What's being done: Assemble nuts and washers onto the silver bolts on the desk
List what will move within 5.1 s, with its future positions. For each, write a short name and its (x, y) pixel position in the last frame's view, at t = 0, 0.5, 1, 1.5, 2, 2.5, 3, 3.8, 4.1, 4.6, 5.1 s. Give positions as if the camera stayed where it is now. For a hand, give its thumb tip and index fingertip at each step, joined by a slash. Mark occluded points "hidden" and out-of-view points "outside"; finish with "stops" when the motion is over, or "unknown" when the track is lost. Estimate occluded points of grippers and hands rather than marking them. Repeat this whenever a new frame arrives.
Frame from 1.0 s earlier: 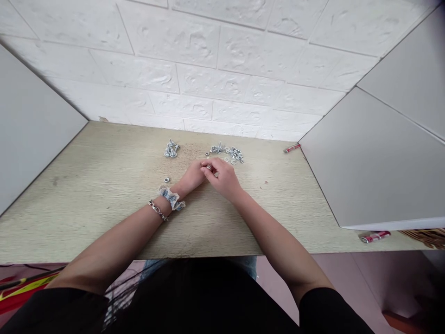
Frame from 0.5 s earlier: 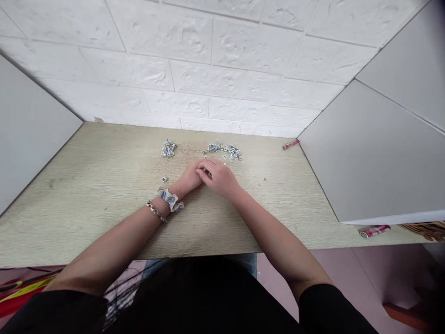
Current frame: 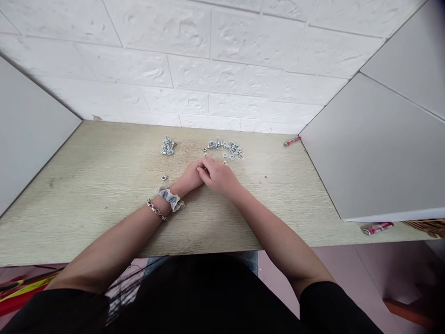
left hand: (209, 171)/(211, 174) (208, 171)/(211, 174) (209, 166)/(211, 169) (213, 163)/(206, 168) (212, 162)/(206, 168) (209, 150)/(207, 166) (210, 150)/(209, 164) (217, 168)/(209, 155) (211, 166)/(206, 152) (212, 166)/(208, 156) (213, 168)/(210, 161)
right hand: (200, 169)/(200, 171) (201, 169)/(201, 172) (203, 163)/(202, 165) (209, 157)/(206, 158) (207, 159)/(206, 160) (206, 159)/(205, 161) (209, 159)/(204, 158) (226, 145)/(216, 144) (213, 153)/(209, 162) (207, 155)/(203, 161) (208, 153)/(203, 159)

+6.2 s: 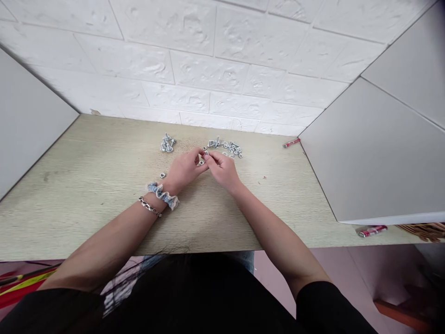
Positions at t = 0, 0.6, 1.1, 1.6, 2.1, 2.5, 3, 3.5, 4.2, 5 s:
left hand: (207, 161)/(203, 156) (209, 159)/(206, 161) (209, 160)/(204, 166) (211, 159)/(208, 168) (207, 156)/(201, 167) (203, 155)/(199, 166) (203, 156)/(201, 165) (203, 157)/(200, 166) (203, 156)/(201, 165) (203, 151)/(202, 162)
right hand: (206, 157)/(205, 165) (208, 154)/(204, 158) (209, 154)/(204, 157) (211, 153)/(209, 154) (209, 156)/(207, 159) (208, 158)/(203, 157) stops

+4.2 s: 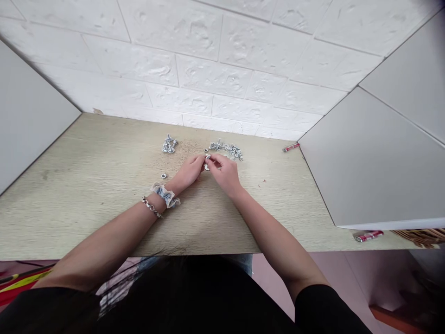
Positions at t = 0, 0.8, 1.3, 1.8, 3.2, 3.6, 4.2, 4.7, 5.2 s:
flat silver washer: (208, 157) (207, 154) (205, 154) (206, 155) (202, 150) (201, 150) (202, 151) hidden hidden
small silver lock washer: hidden hidden hidden (236, 153) hidden hidden (203, 161) (207, 159) (208, 159)
left hand: (205, 157)/(203, 167) (206, 153)/(204, 164) (203, 152)/(201, 163) (206, 153)/(201, 164) (202, 152)/(208, 157) (203, 152)/(217, 155) (204, 153)/(207, 158) stops
right hand: (207, 161)/(205, 160) (209, 158)/(205, 157) (236, 154)/(232, 151) (240, 154)/(234, 152) (202, 168)/(201, 169) (201, 169)/(200, 169) (205, 166)/(199, 164) (208, 162)/(203, 160) (209, 160)/(204, 157)

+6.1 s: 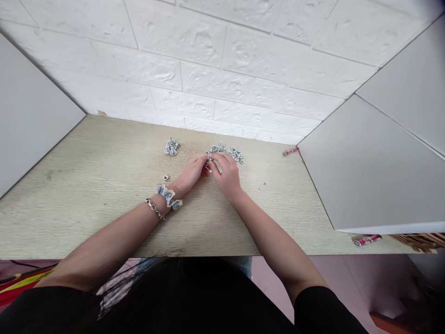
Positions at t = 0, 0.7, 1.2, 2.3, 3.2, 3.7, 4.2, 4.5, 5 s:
silver hex nut: hidden hidden hidden (228, 169) (215, 164) (214, 166) hidden hidden hidden
left hand: (209, 158)/(213, 163) (211, 161)/(212, 169) (211, 163)/(214, 172) (212, 158)/(211, 167) (214, 162)/(212, 173) (213, 162)/(208, 164) unknown
right hand: (212, 162)/(207, 158) (214, 160)/(208, 157) (213, 160)/(206, 161) (229, 175)/(233, 174) (220, 165)/(211, 163) (216, 165)/(209, 162) (213, 167)/(209, 167) stops

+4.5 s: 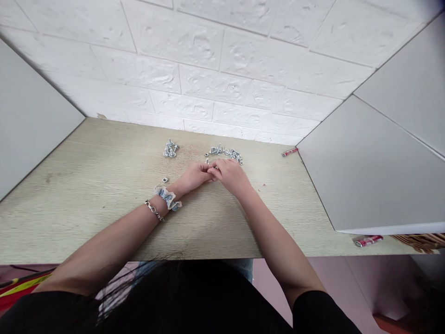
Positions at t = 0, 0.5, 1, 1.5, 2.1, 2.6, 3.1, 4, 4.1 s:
silver bolt: hidden hidden hidden (206, 160) (202, 157) (200, 154) (214, 165) hidden hidden
left hand: (215, 177)/(216, 179) (218, 177)/(218, 178) (220, 183)/(219, 186) (213, 165)/(211, 167) (224, 186)/(224, 187) (208, 158)/(207, 157) (217, 167)/(220, 159) (218, 176)/(221, 165) (219, 178)/(223, 168)
right hand: (210, 169)/(211, 169) (212, 169)/(209, 171) (207, 165)/(206, 161) (211, 162)/(203, 160) (206, 166)/(203, 154) (233, 146)/(219, 161) (222, 153)/(217, 155) (219, 161)/(209, 157) (211, 167)/(203, 156)

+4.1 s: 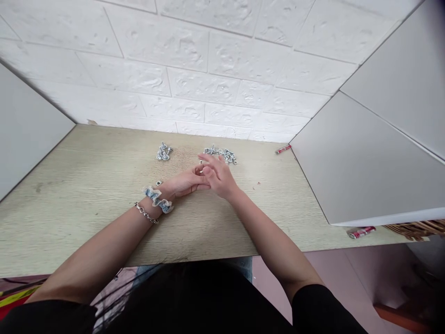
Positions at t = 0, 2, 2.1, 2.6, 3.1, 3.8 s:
silver bolt: hidden hidden hidden (191, 155) (201, 167) (206, 169)
silver hex nut: hidden hidden hidden (192, 156) (202, 168) hidden
right hand: (203, 168)/(195, 158) (195, 175)/(190, 157) (196, 173)/(191, 157) (207, 162)/(204, 156) (198, 173)/(195, 163) (201, 169)/(197, 165)

